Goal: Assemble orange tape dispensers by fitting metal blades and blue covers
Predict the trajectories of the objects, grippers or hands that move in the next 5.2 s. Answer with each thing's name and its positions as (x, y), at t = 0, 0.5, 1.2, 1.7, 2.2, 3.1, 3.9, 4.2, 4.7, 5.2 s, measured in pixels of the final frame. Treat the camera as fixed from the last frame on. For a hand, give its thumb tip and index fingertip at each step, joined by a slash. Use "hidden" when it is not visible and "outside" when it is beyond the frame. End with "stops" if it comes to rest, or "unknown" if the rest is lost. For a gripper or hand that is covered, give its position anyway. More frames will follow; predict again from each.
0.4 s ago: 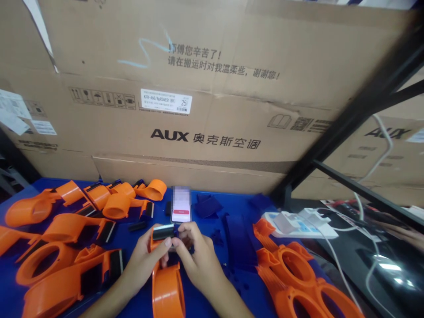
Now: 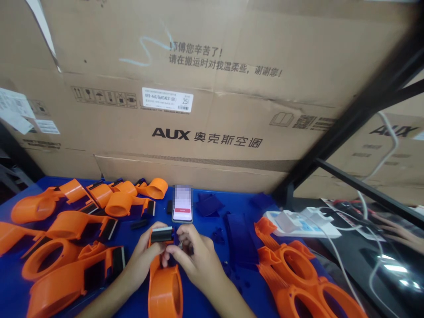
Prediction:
orange tape dispenser: (164, 280) (161, 283) (148, 296) (159, 287) (164, 275) (171, 270) (165, 275) (175, 254) (178, 249) (178, 247)
translucent blue cover: hidden hidden hidden hidden (211, 207) (214, 202) (189, 235) (184, 219) (180, 226) (175, 226)
small blue side cap: (175, 235) (176, 239) (167, 261) (168, 247) (160, 233) (160, 233) (158, 235) (157, 231) (154, 229) (154, 227)
left hand: (168, 237)/(170, 233) (168, 245)/(171, 229) (161, 247)/(167, 214) (173, 250)/(178, 222) (162, 233)/(170, 218) (163, 236)/(171, 218) (162, 238)/(168, 215) (159, 232)/(157, 210) (158, 230)/(153, 210) (159, 231)/(152, 214)
right hand: (169, 246)/(176, 237) (166, 251)/(176, 242) (171, 255)/(169, 227) (171, 246)/(180, 229) (205, 216)/(208, 202) (228, 204)/(224, 202) (184, 241)/(182, 220) (194, 227)/(190, 216) (189, 233)/(184, 223) (187, 235)/(182, 223)

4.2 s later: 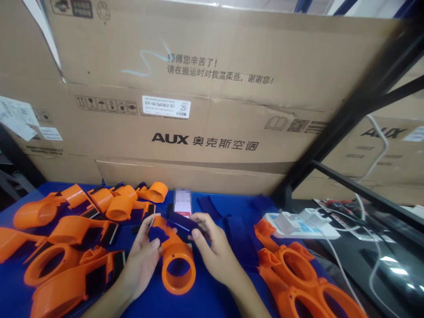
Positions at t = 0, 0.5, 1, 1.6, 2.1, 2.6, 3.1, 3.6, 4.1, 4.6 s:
orange tape dispenser: (176, 256) (178, 252) (178, 250) (179, 253) (161, 229) (161, 230) (164, 230) (176, 254) (177, 238) (248, 192)
translucent blue cover: (184, 222) (179, 229) (175, 228) (176, 231) (173, 241) (172, 243) (174, 232) (178, 223) (168, 226) hidden
left hand: (160, 235)/(157, 213) (159, 233)/(153, 213) (159, 234)/(153, 217) (158, 234)/(153, 212) (158, 236)/(149, 215) (158, 232)/(147, 220) (156, 235)/(151, 212) (170, 244)/(165, 220) (167, 237)/(170, 232) (174, 244)/(176, 233)
right hand: (194, 229)/(189, 219) (188, 236)/(184, 225) (187, 237)/(182, 226) (184, 242)/(181, 226) (175, 255)/(174, 228) (174, 254)/(173, 229) (180, 247)/(179, 217) (194, 228)/(184, 234) (194, 244)/(187, 229) (264, 192)/(257, 185)

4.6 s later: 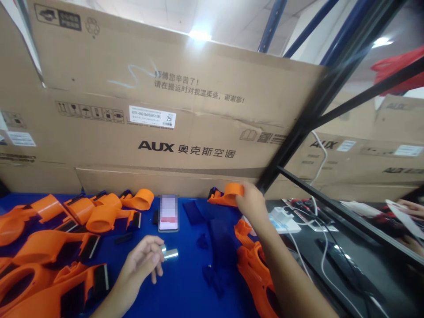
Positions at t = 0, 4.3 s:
orange tape dispenser: (227, 195) (214, 205)
right hand: (240, 195)/(235, 189) (179, 246)/(172, 248)

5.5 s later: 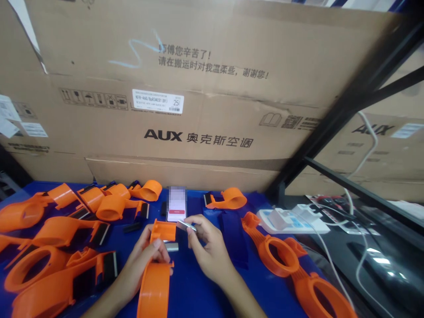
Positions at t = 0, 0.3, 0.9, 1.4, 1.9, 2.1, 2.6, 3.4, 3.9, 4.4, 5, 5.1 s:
orange tape dispenser: (156, 276) (156, 276) (158, 273) (157, 277) (142, 272) (148, 275) (160, 280) (151, 286) (151, 285) (151, 286) stops
metal blade: (187, 225) (186, 227) (179, 222) (162, 223) (153, 216) (157, 219) (165, 225) (163, 232) stops
black roller: hidden hidden hidden hidden (162, 239) (167, 241) (172, 233) (161, 240) stops
left hand: (161, 235)/(160, 228) (162, 237)/(163, 230) (161, 234)/(163, 231) (160, 234)/(162, 240) (151, 227)/(150, 239) (155, 230)/(157, 235) (166, 240)/(168, 233) (163, 237)/(158, 253) stops
right hand: (190, 227)/(184, 223) (188, 229)/(183, 225) (187, 228)/(185, 219) (177, 239)/(170, 226) (163, 257)/(159, 249) (168, 253)/(165, 250) (180, 240)/(173, 228) (200, 230)/(196, 217) (207, 238)/(200, 219) (191, 247)/(176, 232) (191, 247)/(180, 237) (190, 242)/(182, 238)

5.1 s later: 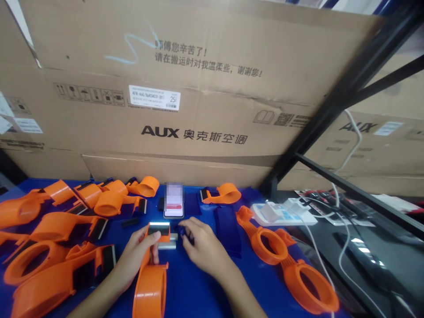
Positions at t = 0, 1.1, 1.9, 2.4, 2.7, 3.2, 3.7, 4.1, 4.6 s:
orange tape dispenser: (150, 276) (148, 279) (152, 273) (154, 275) (154, 277) (149, 284) (149, 290) (151, 288) (155, 276)
metal blade: (160, 223) hidden hidden (154, 222) (155, 223) (159, 231) (164, 236) hidden hidden
black roller: (159, 231) (159, 228) (153, 225) (153, 229) (154, 229) (157, 238) (158, 245) (162, 251) (165, 233)
small blue side cap: (185, 234) (174, 236) (170, 232) (167, 230) (167, 231) (170, 239) (169, 252) (168, 265) (164, 246)
left hand: (161, 229)/(157, 243) (160, 227)/(166, 227) (158, 225)/(159, 227) (160, 231)/(160, 229) (160, 231)/(159, 229) (160, 251)/(164, 231) (164, 264)/(167, 227) (168, 263)/(165, 217) (169, 246)/(172, 223)
right hand: (186, 234)/(179, 230) (180, 237)/(175, 235) (174, 235)/(169, 228) (173, 238)/(171, 240) (174, 241)/(170, 242) (175, 244)/(177, 252) (170, 250)/(175, 240) (169, 262)/(171, 247) (169, 240)/(172, 236)

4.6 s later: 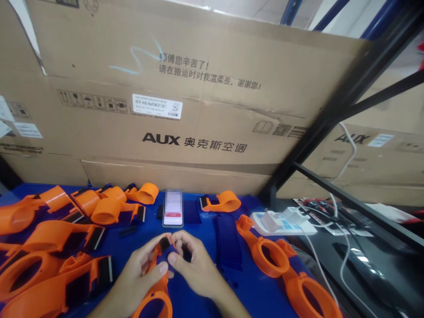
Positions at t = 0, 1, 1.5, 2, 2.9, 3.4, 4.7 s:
orange tape dispenser: (154, 292) (153, 282) (152, 280) (154, 275) (158, 265) (157, 267) (167, 266)
translucent blue cover: (191, 212) (196, 206) (175, 232) (184, 231) (170, 240) (164, 241) (172, 233)
black roller: (164, 244) hidden hidden hidden hidden hidden (152, 225)
small blue side cap: (164, 258) (145, 237) (146, 243) (144, 240) (140, 234) (141, 235) hidden
left hand: (169, 258)/(172, 233) (150, 237)/(168, 232) (151, 245)/(155, 222) unknown
right hand: (169, 251)/(172, 247) (209, 214)/(208, 215) (176, 244)/(180, 213) (180, 242)/(181, 214) (171, 255)/(169, 227) (169, 256)/(166, 229) (182, 249)/(173, 247)

